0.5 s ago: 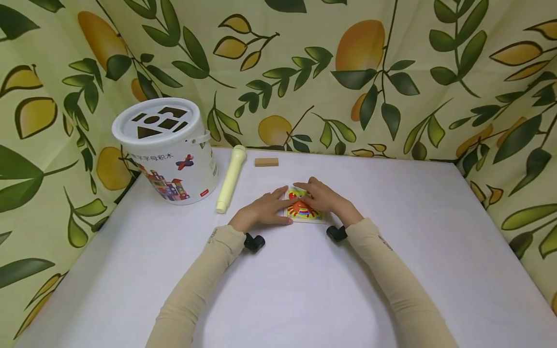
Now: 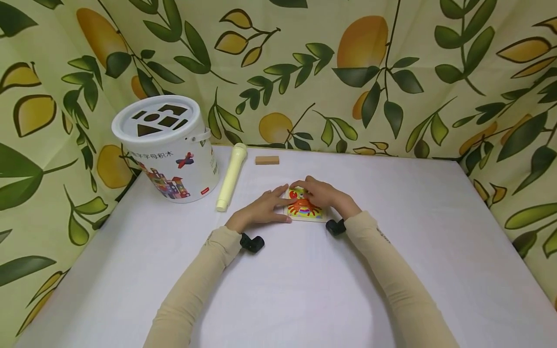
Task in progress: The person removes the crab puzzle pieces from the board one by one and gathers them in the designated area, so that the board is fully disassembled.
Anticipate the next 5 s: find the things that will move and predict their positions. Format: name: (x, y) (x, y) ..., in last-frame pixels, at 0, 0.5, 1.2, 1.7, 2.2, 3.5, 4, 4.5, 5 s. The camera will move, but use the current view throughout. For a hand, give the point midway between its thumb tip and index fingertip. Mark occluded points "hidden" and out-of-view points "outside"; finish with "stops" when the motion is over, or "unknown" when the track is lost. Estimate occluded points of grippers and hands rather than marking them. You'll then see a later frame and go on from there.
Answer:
crab left claw puzzle piece: (294, 194) (294, 194) (295, 193) (336, 186) (338, 189) stops
crab eyes puzzle piece: (305, 194) (305, 194) (305, 194) (305, 194) (305, 194) (304, 194) (304, 192) (330, 181) (355, 191)
right hand: (301, 192) (300, 193) (301, 188) (344, 180) (346, 185) (305, 192) (306, 187) (334, 176) (360, 186)

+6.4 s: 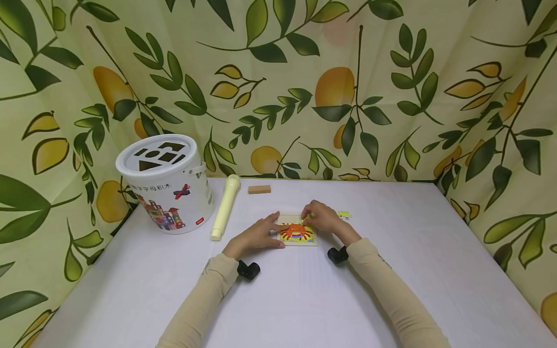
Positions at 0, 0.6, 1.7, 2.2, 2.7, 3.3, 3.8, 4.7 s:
crab right claw puzzle piece: (308, 218) (309, 218) (357, 215) stops
crab left side puzzle piece: (286, 229) (286, 229) (286, 229) (286, 229) (286, 229) (286, 226) (286, 225) (305, 215)
right hand: (306, 223) (311, 210) (358, 209) (358, 208) (300, 218) (291, 224) (291, 222) (312, 212)

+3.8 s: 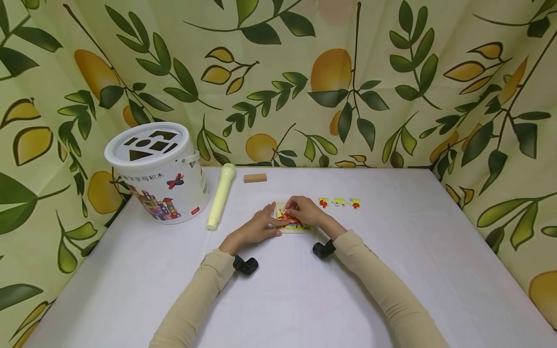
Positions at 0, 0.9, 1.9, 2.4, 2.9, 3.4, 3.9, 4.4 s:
crab left side puzzle piece: (283, 215) (302, 204) (326, 215) hidden hidden hidden hidden (326, 215)
orange crab body puzzle piece: (293, 216) (293, 216) (293, 216) (293, 216) (292, 216) (292, 216) (293, 212) (327, 201)
right hand: (288, 212) (308, 201) (331, 211) (299, 208) (295, 212) (296, 210) (295, 207) (330, 195)

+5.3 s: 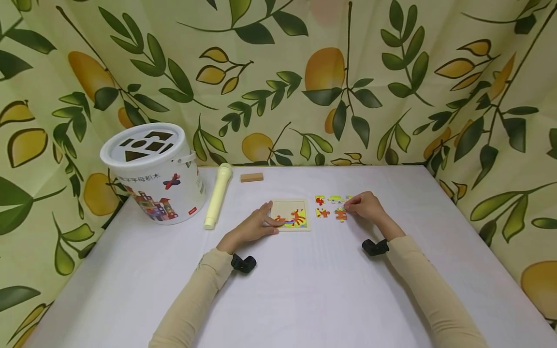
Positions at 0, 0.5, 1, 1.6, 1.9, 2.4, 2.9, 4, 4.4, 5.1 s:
crab right side puzzle piece: (299, 215) (299, 215) (300, 214) (300, 215) (300, 214) (299, 213) (300, 212) (300, 213) (300, 207) (348, 208)
right hand: (349, 208) (315, 207) (300, 210) (302, 210) (303, 209) (302, 208) (303, 208) (302, 209) (303, 204) (352, 202)

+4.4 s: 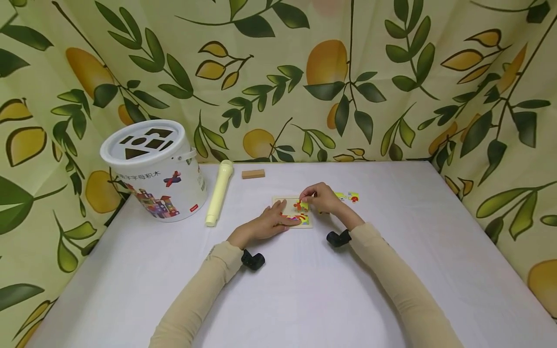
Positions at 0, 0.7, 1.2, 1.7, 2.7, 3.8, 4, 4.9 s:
crab right side puzzle piece: (301, 205) (350, 205) (360, 211) stops
crab left legs puzzle piece: hidden hidden hidden (281, 221) (280, 221) (327, 218) (327, 225) (326, 228)
right hand: (304, 201) (354, 200) (365, 205) (306, 204) (284, 216) (333, 214) (335, 221) (294, 219)

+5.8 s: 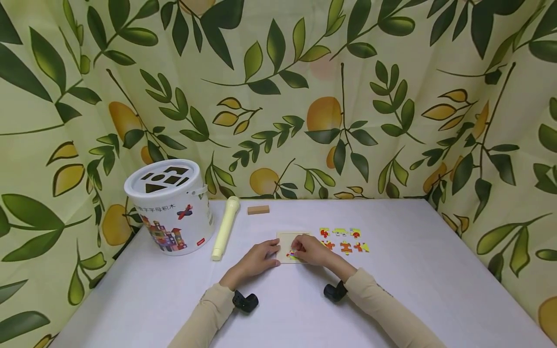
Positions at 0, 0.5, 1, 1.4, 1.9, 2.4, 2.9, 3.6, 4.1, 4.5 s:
striped crab belly puzzle piece: (294, 255) (294, 254) (294, 253) (314, 237) (348, 258) (347, 257) hidden hidden hidden (348, 258)
crab right legs puzzle piece: (306, 250) (306, 250) (306, 250) (306, 250) (306, 250) (306, 250) (306, 250) (306, 249) (307, 247) (337, 241)
right hand: (296, 254) (296, 255) (298, 250) (320, 237) (354, 254) (352, 252) (310, 246) (309, 248) (314, 243) (343, 237)

